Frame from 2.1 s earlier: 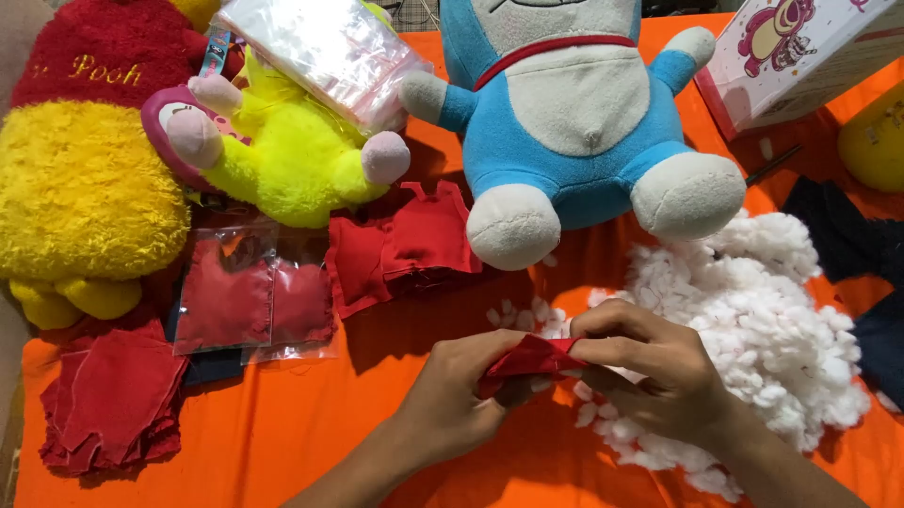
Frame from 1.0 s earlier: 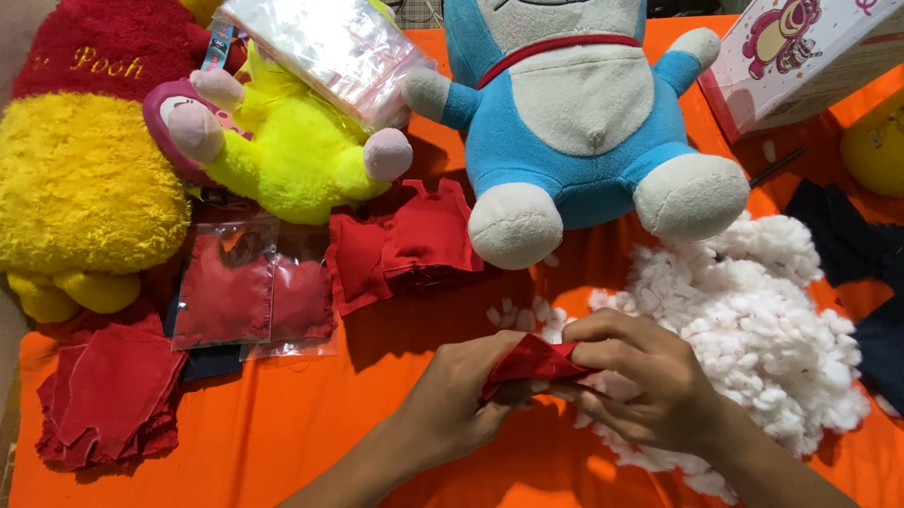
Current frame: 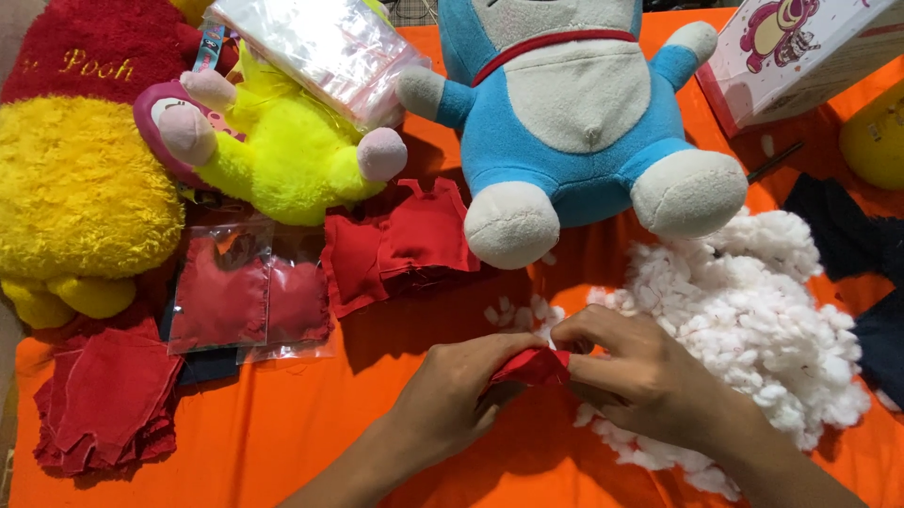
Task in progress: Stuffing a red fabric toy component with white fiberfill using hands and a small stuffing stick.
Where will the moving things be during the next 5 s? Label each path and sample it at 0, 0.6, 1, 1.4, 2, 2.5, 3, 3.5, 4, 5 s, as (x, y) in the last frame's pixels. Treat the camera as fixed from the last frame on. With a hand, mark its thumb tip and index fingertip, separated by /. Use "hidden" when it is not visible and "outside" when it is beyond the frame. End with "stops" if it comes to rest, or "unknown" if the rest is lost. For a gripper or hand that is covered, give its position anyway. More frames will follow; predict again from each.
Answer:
left hand: (528, 376)/(543, 339) (537, 380)/(539, 367) (543, 387)/(536, 369) (536, 385)/(538, 376) (528, 375)/(538, 364) (528, 378)/(533, 367) (528, 374)/(534, 355) (530, 386)/(537, 366) stops
right hand: (565, 364)/(570, 369) (570, 391)/(562, 387) (573, 399)/(551, 371) (559, 411)/(567, 402) (599, 372)/(572, 363) (561, 344)/(556, 318) (556, 343)/(547, 320) (566, 336)/(549, 315) (566, 339)/(561, 317) (566, 337)/(567, 320)

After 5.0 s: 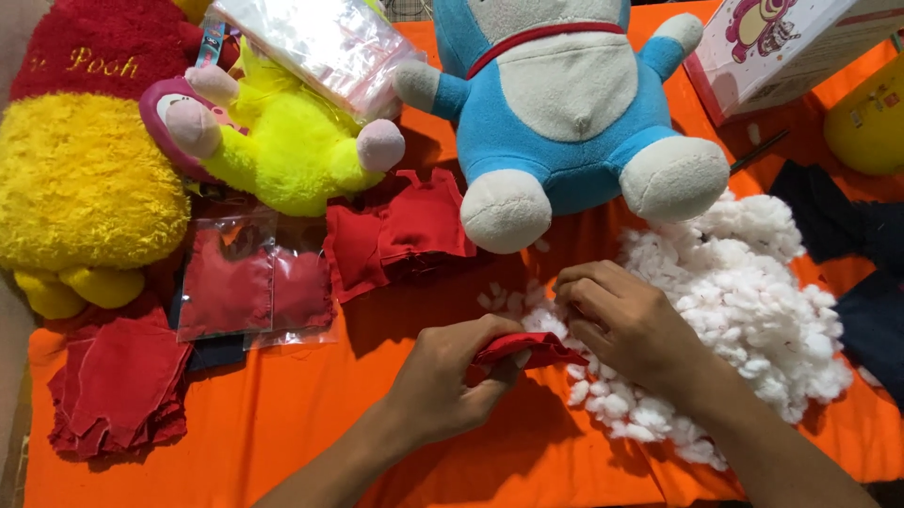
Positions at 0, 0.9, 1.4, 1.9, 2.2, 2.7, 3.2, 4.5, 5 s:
right hand: (560, 319)/(561, 303) (557, 318)/(562, 303) (563, 308)/(555, 277) (563, 312)/(560, 304) (571, 307)/(560, 289) (568, 299)/(564, 281) (570, 305)/(564, 284) (563, 358)/(556, 343) (554, 366)/(544, 353)

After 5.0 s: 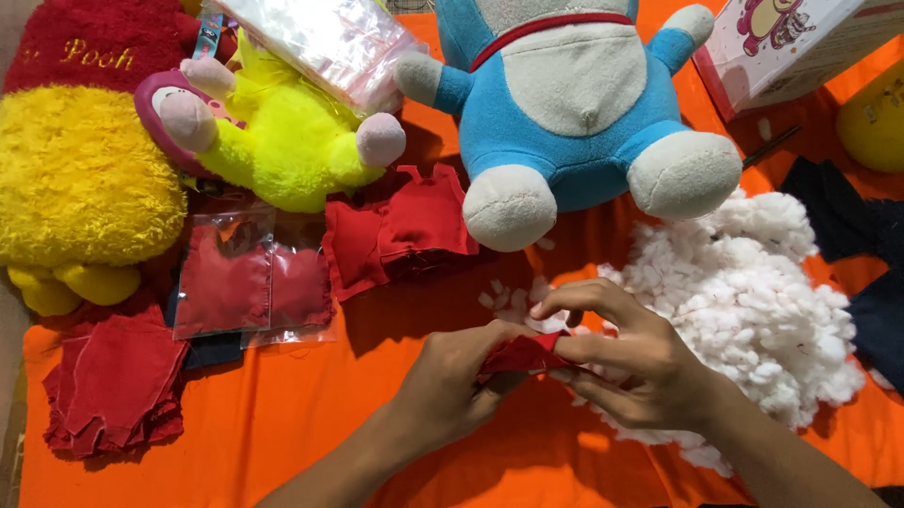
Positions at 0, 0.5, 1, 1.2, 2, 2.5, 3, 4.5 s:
red fabric pouch: (524, 354) (516, 351) (530, 354) (526, 353) (527, 355) (526, 359) (534, 363) (553, 376)
pile of white fiberfill: (734, 310) (734, 310) (734, 310) (734, 310) (734, 310) (734, 310) (734, 310) (694, 342)
left hand: (524, 365)/(542, 344) (510, 359)/(532, 335) (524, 365)/(544, 343) (519, 368)/(535, 359) (530, 371)/(536, 360) (536, 375)/(540, 363) (546, 385)/(536, 376) (553, 361)/(545, 382)
right hand: (559, 369)/(549, 355) (558, 372)/(540, 361) (570, 365)/(556, 353) (557, 365)/(562, 364) (566, 360)/(562, 346) (567, 373)/(547, 351) (561, 389)/(553, 383) (657, 357)/(634, 288)

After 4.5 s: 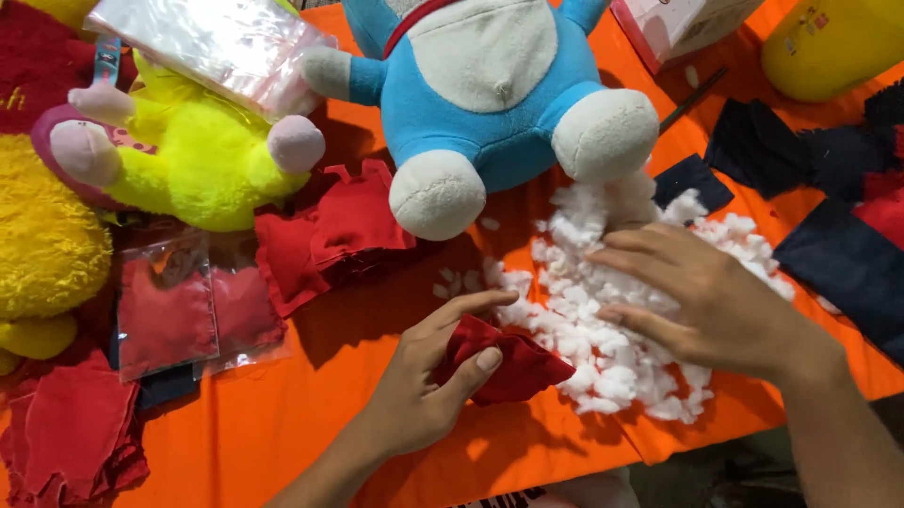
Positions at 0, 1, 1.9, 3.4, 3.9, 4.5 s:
red fabric pouch: (501, 360) (508, 371) (505, 365) (473, 335) (458, 333) (485, 350)
pile of white fiberfill: (643, 303) (636, 323) (631, 336) (615, 360) (624, 322) (622, 317)
left hand: (496, 345)/(497, 367) (506, 362)/(520, 349) (497, 349)/(496, 367) (449, 313)/(451, 345) (431, 309)/(461, 316) (465, 326)/(492, 305)
right hand: (611, 323)/(581, 259) (594, 331)/(568, 257) (559, 249)/(552, 211) (536, 343)/(504, 251) (547, 399)/(518, 343) (580, 475)/(522, 354)

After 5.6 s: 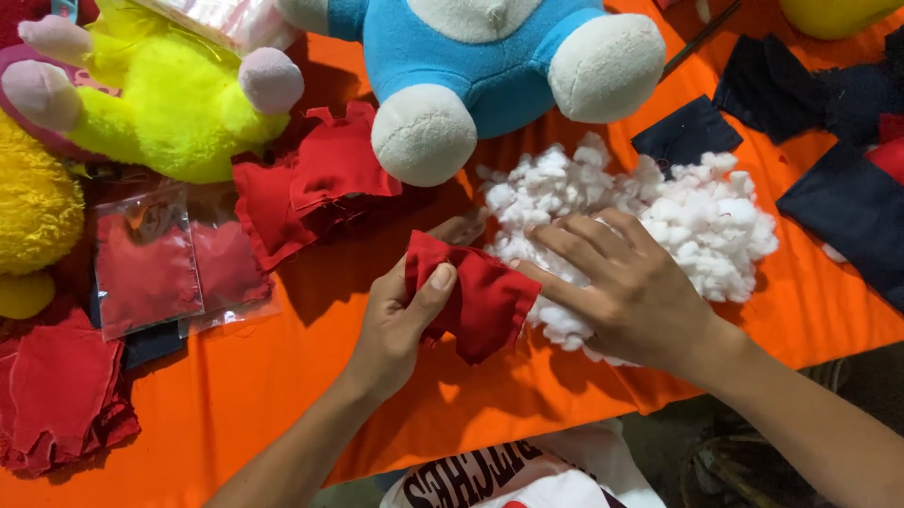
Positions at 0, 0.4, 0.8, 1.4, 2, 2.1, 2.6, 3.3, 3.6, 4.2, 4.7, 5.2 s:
red fabric pouch: (473, 295) (435, 280) (421, 279) (431, 277) (451, 276) (451, 276) (451, 274) (443, 271) (448, 268) (449, 274) (454, 274) (460, 277)
pile of white fiberfill: (629, 243) (612, 249) (610, 257) stops
left hand: (448, 269)/(473, 243) (406, 250)/(451, 234) (388, 255)/(435, 238) (399, 254)/(441, 246) (424, 262)/(453, 253) (424, 262)/(453, 253) (424, 261)/(447, 271) (419, 268)/(419, 297) (452, 279)/(459, 260) (455, 284)/(458, 258) (459, 286)/(460, 261) (467, 289)/(467, 267)
right hand: (566, 296)/(520, 265) (524, 384)/(508, 298) (525, 322)/(560, 284) (507, 292)/(493, 277) (515, 257)/(523, 237) (516, 255)/(521, 237) (537, 245)/(530, 239) (560, 212)/(555, 201) (535, 239)/(528, 214) (553, 221)/(522, 217) (536, 237)/(525, 228) (539, 238)/(516, 238)

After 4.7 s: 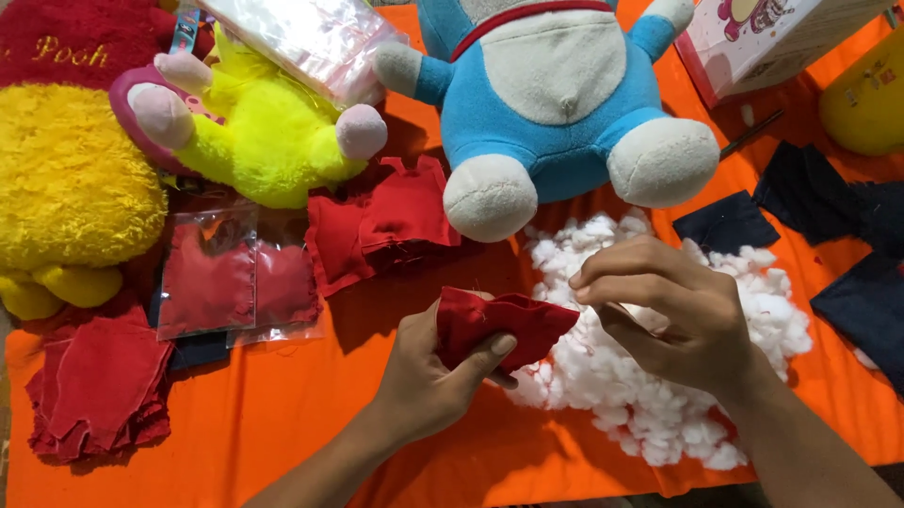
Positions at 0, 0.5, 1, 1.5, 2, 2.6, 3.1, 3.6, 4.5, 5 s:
red fabric pouch: (503, 327) (508, 332) (521, 340) (511, 342) (509, 346) (509, 350) (513, 349) (506, 351) (510, 349) (504, 345)
left hand: (509, 340)/(508, 316) (516, 345)/(514, 323) (525, 354)/(520, 337) (531, 360)/(531, 336) (530, 359)/(524, 345) (530, 365)/(521, 352) (527, 366)/(525, 344) (525, 364)/(523, 344) (532, 364)/(521, 351) (527, 360)/(520, 338)
right hand: (589, 306)/(581, 297) (591, 308)/(572, 305) (584, 322)/(582, 310) (570, 347)/(546, 325) (556, 364)/(548, 343) (560, 359)/(537, 340) (569, 354)/(537, 341) (568, 346)/(543, 336) (554, 367)/(546, 351) (552, 355)/(538, 332)

